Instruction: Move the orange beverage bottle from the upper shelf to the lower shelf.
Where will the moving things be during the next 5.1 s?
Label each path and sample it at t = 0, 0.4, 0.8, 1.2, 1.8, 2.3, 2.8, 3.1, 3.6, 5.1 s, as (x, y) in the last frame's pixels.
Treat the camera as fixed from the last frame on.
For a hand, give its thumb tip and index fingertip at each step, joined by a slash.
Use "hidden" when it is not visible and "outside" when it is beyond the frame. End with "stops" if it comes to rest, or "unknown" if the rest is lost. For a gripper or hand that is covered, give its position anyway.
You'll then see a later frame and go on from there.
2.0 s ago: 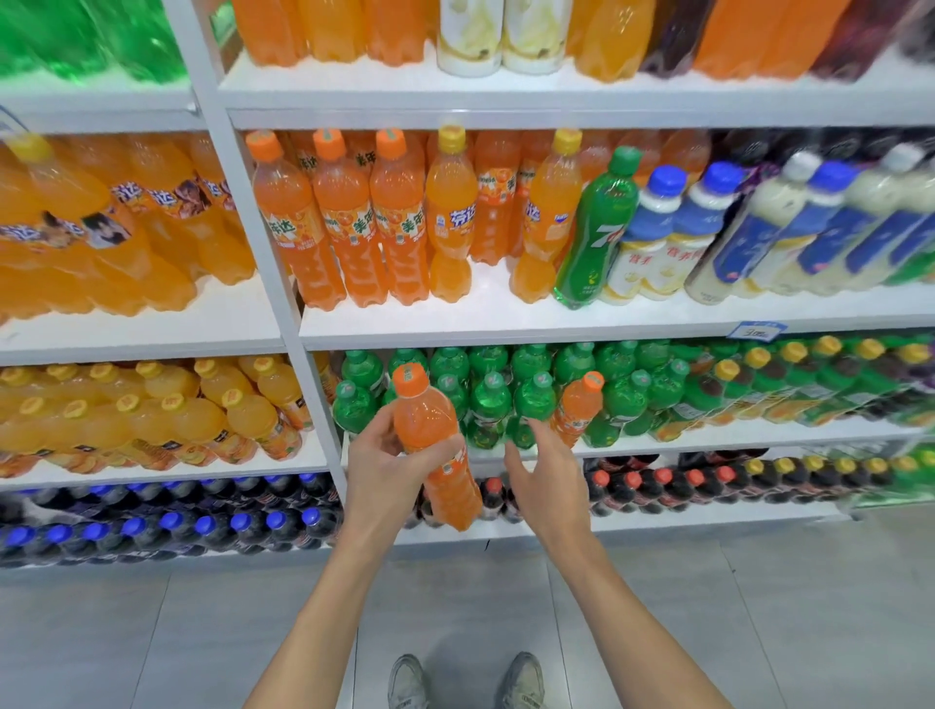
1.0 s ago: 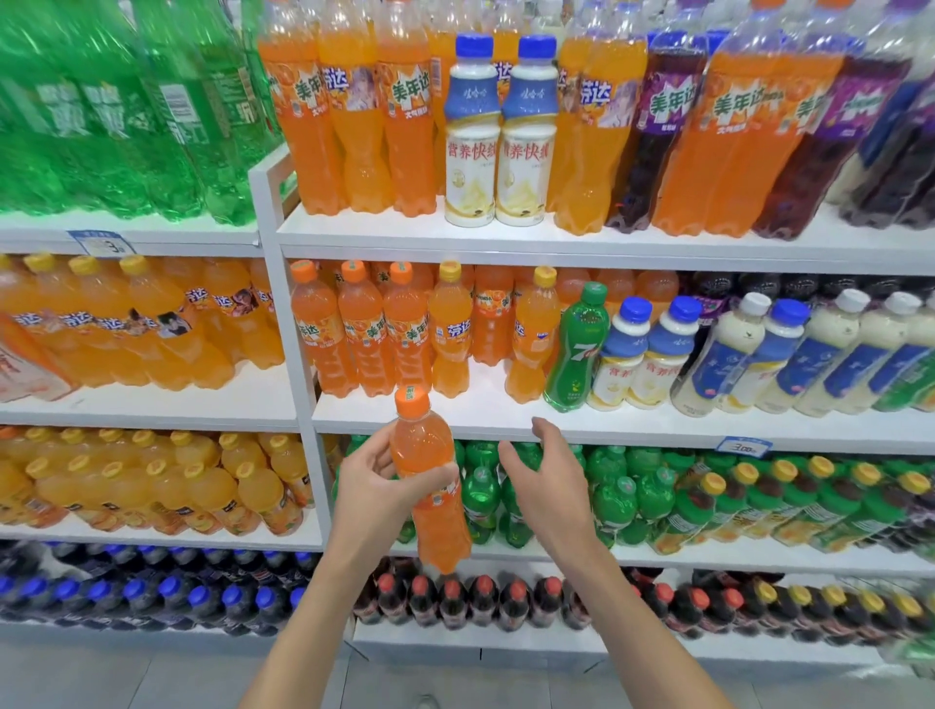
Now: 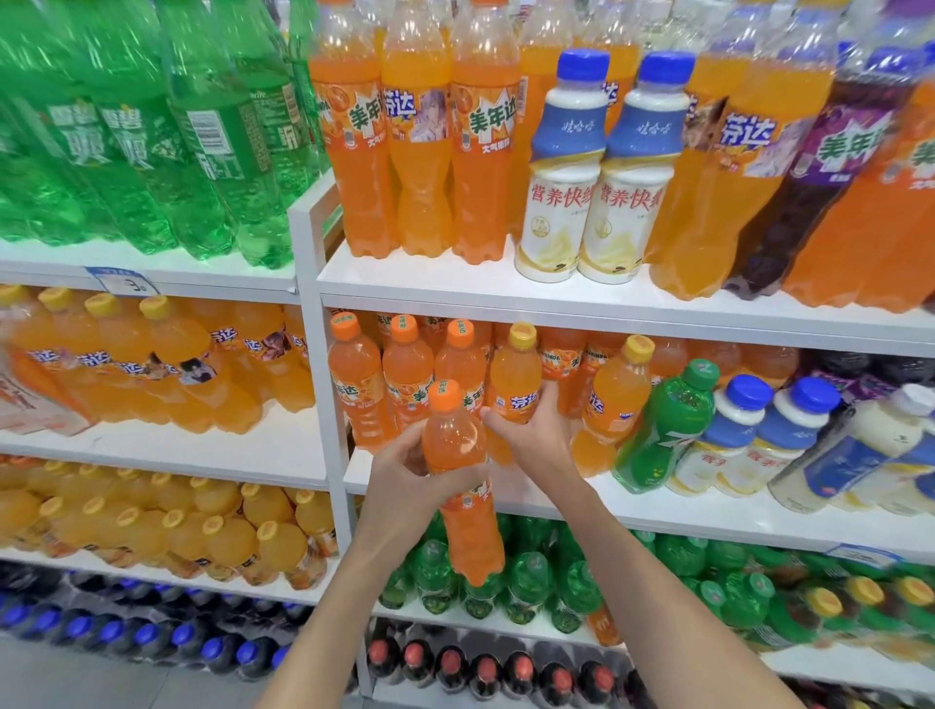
orange Mirinda bottle with orange cap: (463, 482) (477, 470) (519, 435) (536, 404) (531, 400) (530, 394) (529, 394) (527, 396) (467, 375) (467, 375)
orange Fanta bottle with yellow cap: (513, 395) (561, 445) (598, 480) (615, 493) (620, 492) (615, 479) (615, 479) (610, 476) (608, 482) (561, 329)
left hand: (483, 471)/(470, 428) (487, 460)/(472, 423) (545, 421)/(498, 383) (559, 395)/(508, 358) (548, 428)/(515, 400) (536, 422)/(510, 406) (531, 429)/(513, 420) (533, 427)/(507, 425) (527, 429)/(501, 418) (429, 231)/(405, 200)
right hand: (481, 410)/(522, 383) (520, 448)/(566, 403) (555, 487)/(590, 451) (568, 510)/(605, 470) (569, 505)/(609, 461) (566, 495)/(604, 455) (565, 497)/(598, 451) (564, 492)/(594, 449) (558, 492)/(593, 451) (505, 328)/(541, 273)

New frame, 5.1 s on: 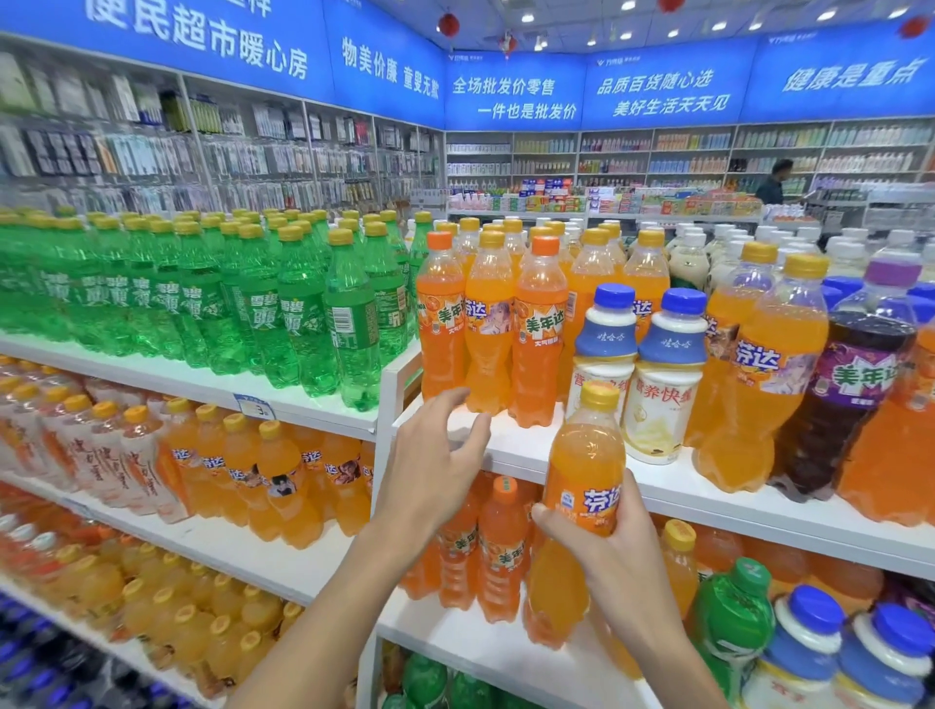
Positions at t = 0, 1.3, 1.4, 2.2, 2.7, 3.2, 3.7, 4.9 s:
orange Fanta bottle with yellow cap: (577, 512) (470, 404) (465, 396) (421, 324) (427, 326) (434, 320) (435, 315) (436, 309)
orange Mirinda bottle with orange cap: (441, 319) (411, 318) (394, 310) (287, 349) (301, 365) (315, 369) (324, 372) (391, 405)
left hand: (481, 408)/(467, 381) (430, 312)/(407, 298) (411, 309)/(393, 291) (304, 360)/(295, 329) (316, 373)/(310, 345) (329, 379)/(325, 349) (338, 377)/(336, 348) (404, 408)/(405, 379)
right hand: (533, 501)/(569, 455) (440, 412)/(475, 385) (429, 400)/(465, 373) (387, 325)/(438, 308) (404, 358)/(444, 345) (407, 349)/(457, 338) (409, 349)/(455, 341) (452, 413)/(468, 388)

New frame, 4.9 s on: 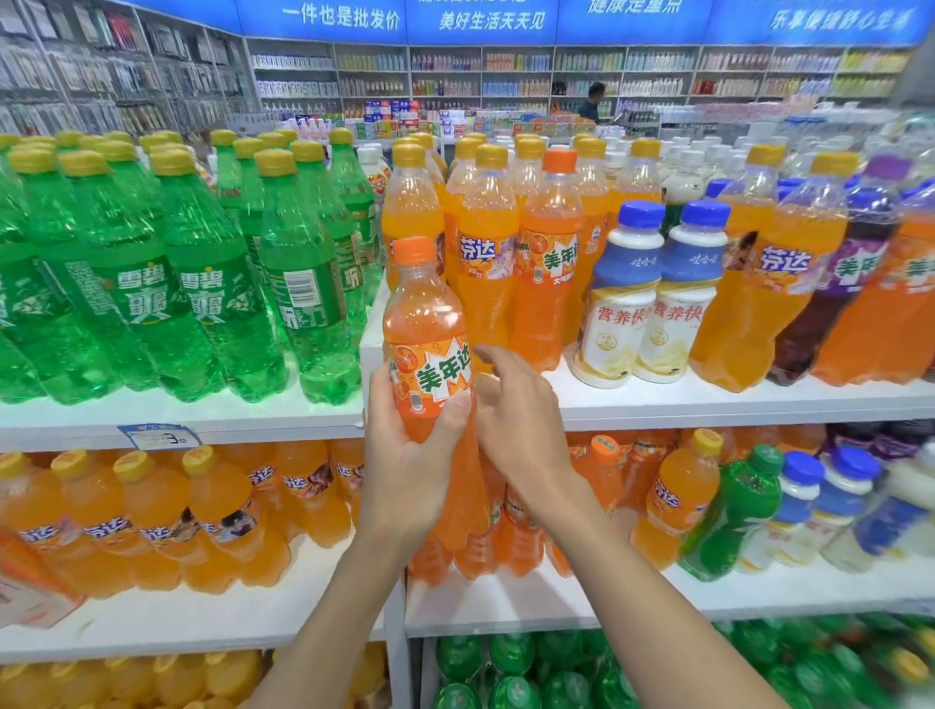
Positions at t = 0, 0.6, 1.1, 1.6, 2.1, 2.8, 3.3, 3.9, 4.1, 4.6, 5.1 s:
orange Mirinda bottle with orange cap: (432, 389) (530, 464) (694, 548) (658, 550) (648, 543) (704, 568) (691, 532) (689, 526) (674, 520) (647, 500) (652, 500)
orange Fanta bottle with yellow cap: (678, 498) (678, 498) (678, 498) (665, 499) (658, 497) (792, 583) (815, 600) (786, 596) (783, 593) (783, 591) (776, 588)
left hand: (464, 389)/(436, 351) (548, 466)/(517, 428) (700, 541)/(625, 495) (647, 546)/(618, 508) (641, 541)/(612, 502) (710, 567)/(641, 540) (696, 539)/(625, 501) (712, 532)/(634, 515) (683, 553)/(647, 545) (652, 535)/(625, 541) (655, 534)/(631, 553)
right hand: (475, 379)/(479, 345) (589, 488)/(599, 454) (711, 491)/(746, 441) (650, 479)/(682, 446) (638, 512)/(669, 482) (771, 601)/(803, 558) (802, 622)/(822, 572) (772, 618)/(784, 572) (768, 615)/(782, 573) (767, 613)/(785, 572) (760, 610)/(779, 572)

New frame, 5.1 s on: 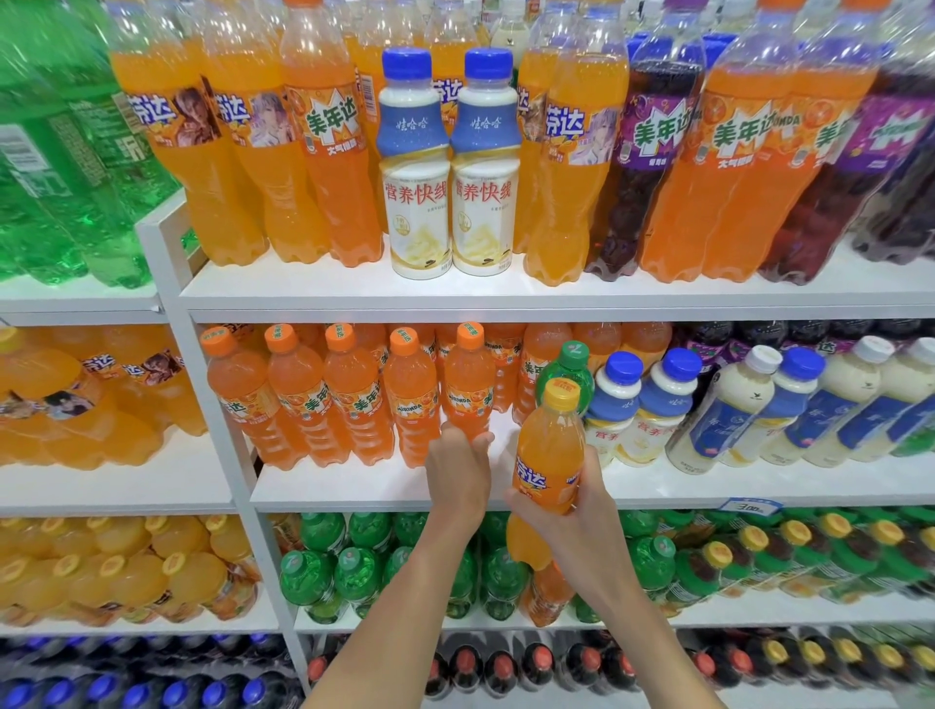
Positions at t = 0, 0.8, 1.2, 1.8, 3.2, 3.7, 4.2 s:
orange Mirinda bottle with orange cap: (469, 395) (412, 407) stops
orange Fanta bottle with yellow cap: (545, 474) (527, 471) (506, 467) (453, 413) (444, 373) (412, 353) (334, 243)
orange Mirinda bottle with orange cap: (330, 130) (330, 130) (330, 130) (330, 130) (337, 147) (309, 170) (227, 204)
left hand: (486, 430)/(464, 447) (471, 427)/(441, 418) (440, 415)/(419, 398) (358, 252)/(324, 218) (378, 204)/(290, 143) (351, 235)/(306, 163) (275, 279)/(241, 211)
right hand: (503, 488)/(535, 457) (482, 483)/(518, 446) (460, 480)/(495, 429) (403, 423)/(453, 362) (395, 393)/(442, 334) (365, 371)/(410, 310) (280, 255)/(326, 199)

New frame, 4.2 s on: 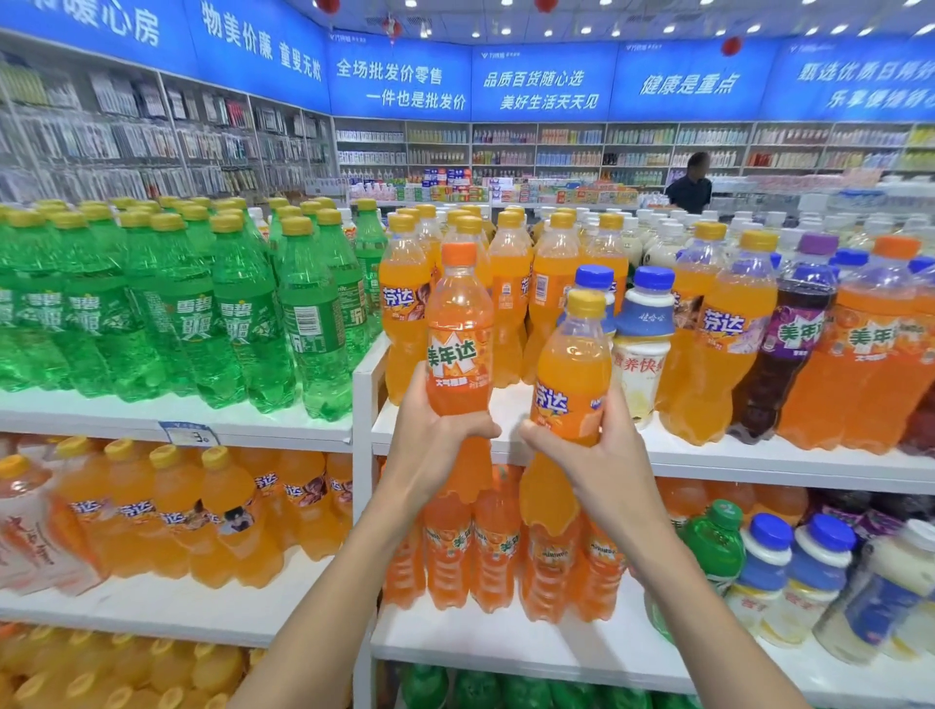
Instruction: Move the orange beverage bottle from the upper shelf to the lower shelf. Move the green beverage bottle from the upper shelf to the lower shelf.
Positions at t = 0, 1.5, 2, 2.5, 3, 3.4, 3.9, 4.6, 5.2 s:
orange Fanta bottle with yellow cap: (565, 411) (516, 318) (519, 314) stops
orange Mirinda bottle with orange cap: (460, 370) (416, 387) (425, 395) (434, 408) (449, 455) (529, 525) (666, 595) (637, 606) (632, 600)
left hand: (493, 432)/(467, 375) (454, 449)/(429, 394) (461, 460)/(438, 406) (470, 473)/(450, 416) (492, 531)/(470, 463) (577, 613)/(551, 534) (726, 666)/(662, 586) (681, 663)/(635, 595) (674, 662)/(630, 590)
right hand: (521, 417)/(559, 377) (506, 356)/(532, 360) (501, 353)/(538, 342) (505, 389)/(538, 354) (516, 459)/(534, 437) (598, 560)/(612, 531) (739, 616)/(742, 597) (683, 575)/(730, 546) (662, 571)/(698, 557)

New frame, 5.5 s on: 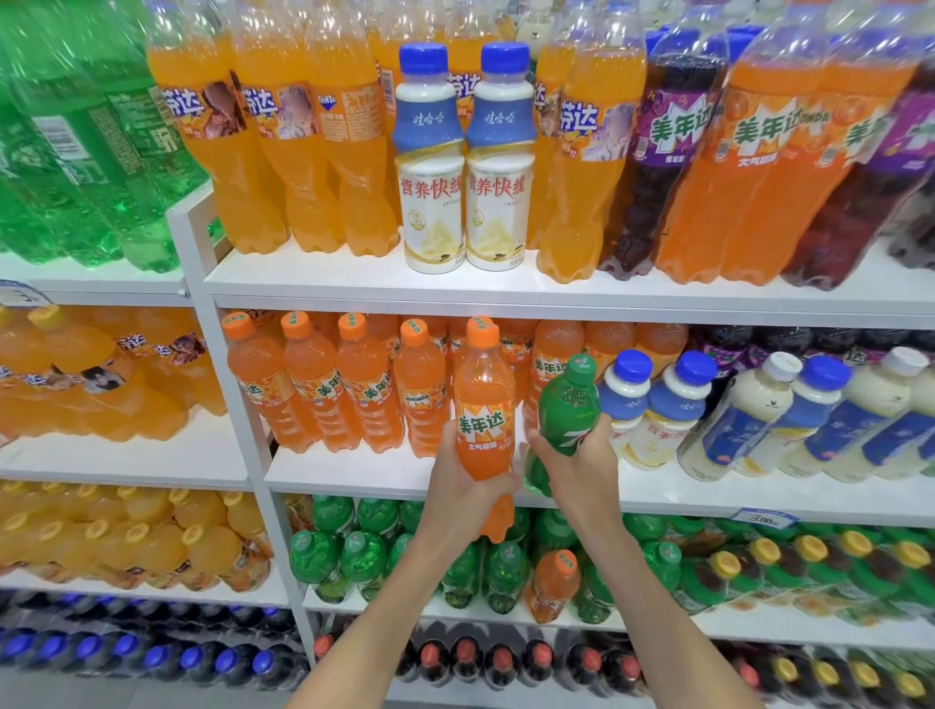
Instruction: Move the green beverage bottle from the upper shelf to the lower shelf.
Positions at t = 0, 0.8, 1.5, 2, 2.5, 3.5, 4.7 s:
orange Mirinda bottle with orange cap: (486, 430) (537, 404) (541, 408) (540, 410) (533, 395) stops
green 7UP bottle: (562, 424) (634, 479) (626, 482) (617, 481) (622, 496) (617, 503) (650, 577)
left hand: (522, 478)/(491, 420) (566, 437)/(528, 400) (567, 435)/(521, 400) (557, 454)/(521, 440) (538, 436)/(509, 423) (545, 433)/(503, 429) (546, 557)/(518, 527)
right hand: (533, 432)/(569, 416) (598, 492)/(640, 460) (589, 498)/(630, 462) (583, 498)/(623, 463) (589, 513)/(628, 481) (584, 519)/(620, 488) (618, 602)/(653, 562)

